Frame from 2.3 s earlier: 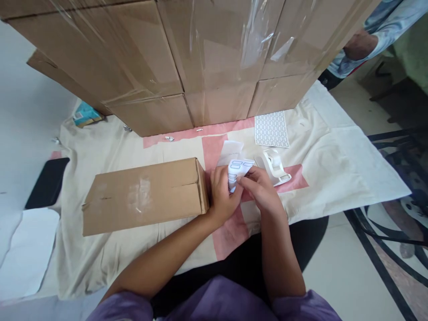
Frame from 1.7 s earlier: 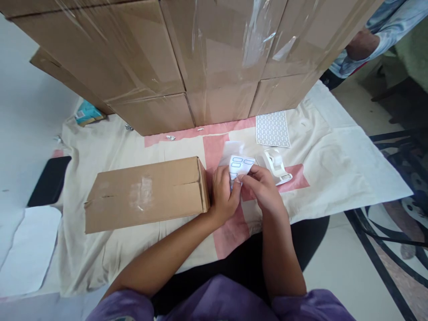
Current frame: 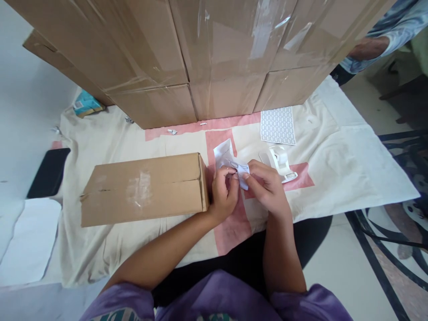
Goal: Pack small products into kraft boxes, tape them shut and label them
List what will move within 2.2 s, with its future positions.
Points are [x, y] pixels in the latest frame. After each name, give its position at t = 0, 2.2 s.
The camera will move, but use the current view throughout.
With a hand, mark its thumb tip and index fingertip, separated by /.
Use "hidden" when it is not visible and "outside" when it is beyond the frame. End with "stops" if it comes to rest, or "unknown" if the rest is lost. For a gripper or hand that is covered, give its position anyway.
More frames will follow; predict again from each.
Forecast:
white label sheet with outlined stickers: [231, 161] [253, 133]
long kraft box: [144, 189] [159, 185]
left hand: [236, 175]/[236, 174] [101, 208]/[76, 194]
right hand: [243, 174]/[247, 187] [214, 177]/[207, 178]

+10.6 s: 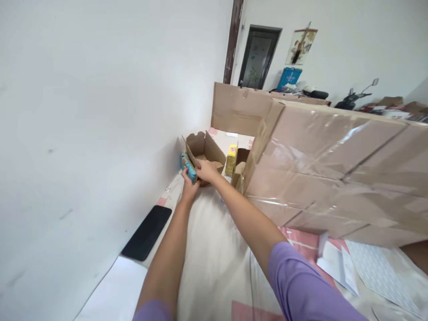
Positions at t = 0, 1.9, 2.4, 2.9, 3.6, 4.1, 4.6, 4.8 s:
long kraft box: [204, 158] outside outside outside outside outside outside outside
blue product packet: [189, 168] outside outside outside stops
left hand: [201, 180]/[189, 167] outside outside unknown

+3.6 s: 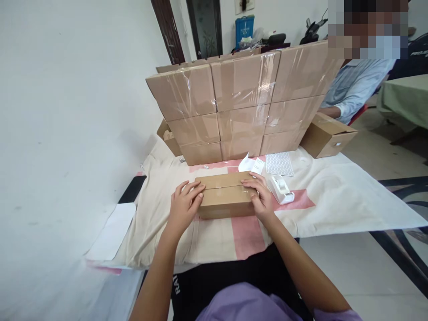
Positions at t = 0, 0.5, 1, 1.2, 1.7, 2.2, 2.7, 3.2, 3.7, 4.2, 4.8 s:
long kraft box: [225, 194] [226, 195] [210, 194] stops
left hand: [200, 193]/[204, 188] [231, 208]/[220, 186] [261, 226]/[265, 216] [300, 235]/[306, 213] [294, 196]/[280, 175] [293, 196]/[278, 175] [289, 193]/[278, 174] [286, 192]/[277, 173] [286, 188]/[278, 175] [288, 187]/[277, 174] [289, 193]/[279, 175]
right hand: [251, 193]/[243, 187] [250, 192]/[241, 183] [304, 185]/[294, 187] [297, 183]/[290, 192] [289, 180]/[288, 186] [286, 193]/[293, 204] [284, 193]/[296, 203] [283, 195]/[296, 204] [284, 196]/[296, 205] [284, 197]/[297, 205] [284, 193]/[296, 206]

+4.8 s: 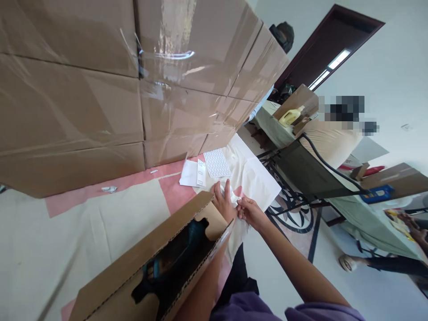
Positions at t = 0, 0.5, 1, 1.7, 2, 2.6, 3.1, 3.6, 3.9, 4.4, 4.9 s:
long kraft box: [160, 263] [160, 263] [160, 263] [160, 263] [160, 263] [160, 263] [160, 263] [160, 263] [180, 256] [158, 259] [165, 259]
strip of clear tape: hidden hidden hidden [242, 203] [242, 202] [244, 204] [246, 205] [237, 253] outside outside [110, 304]
left hand: [236, 195]/[227, 180] [234, 196]/[227, 181] [238, 196]/[226, 181] [238, 198]/[225, 181] [237, 198]/[225, 182] [236, 201]/[231, 182] [249, 208]/[248, 198] [284, 247]/[280, 244] outside outside [110, 312]/[101, 300]
right hand: [237, 200]/[244, 208] [238, 199]/[242, 208] [241, 202]/[247, 209] [246, 201]/[250, 211] [247, 202]/[250, 211] [246, 207]/[244, 202] [246, 209]/[241, 207] [245, 213]/[245, 204] [219, 231]/[223, 196] [200, 228]/[195, 234] [203, 230]/[200, 234]

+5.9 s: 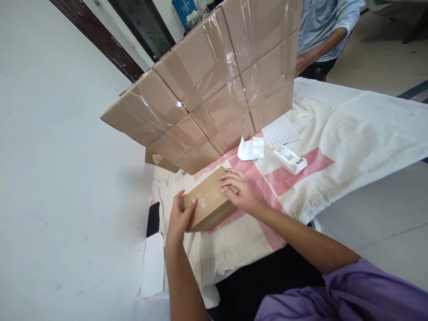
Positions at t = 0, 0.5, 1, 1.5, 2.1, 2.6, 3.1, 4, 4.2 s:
white label sheet with outlined stickers: [251, 149] [247, 148] [236, 149] [229, 155] [226, 154] [225, 156] [225, 156] [230, 166] [220, 152]
long kraft box: [209, 201] [191, 205] stops
left hand: [193, 197]/[186, 192] [206, 194]/[191, 184] [251, 168]/[247, 161] [242, 166]/[230, 161] [239, 164]/[227, 160] [236, 166]/[230, 158] [237, 167]/[229, 159] [236, 168]/[226, 163] [235, 170]/[223, 162]
right hand: [223, 188]/[220, 190] [240, 158]/[251, 139] [250, 146]/[256, 139] [234, 155]/[239, 149] [231, 156]/[233, 158] [229, 158]/[233, 161] [229, 156]/[235, 160] [228, 162]/[230, 160] [227, 159]/[228, 158]

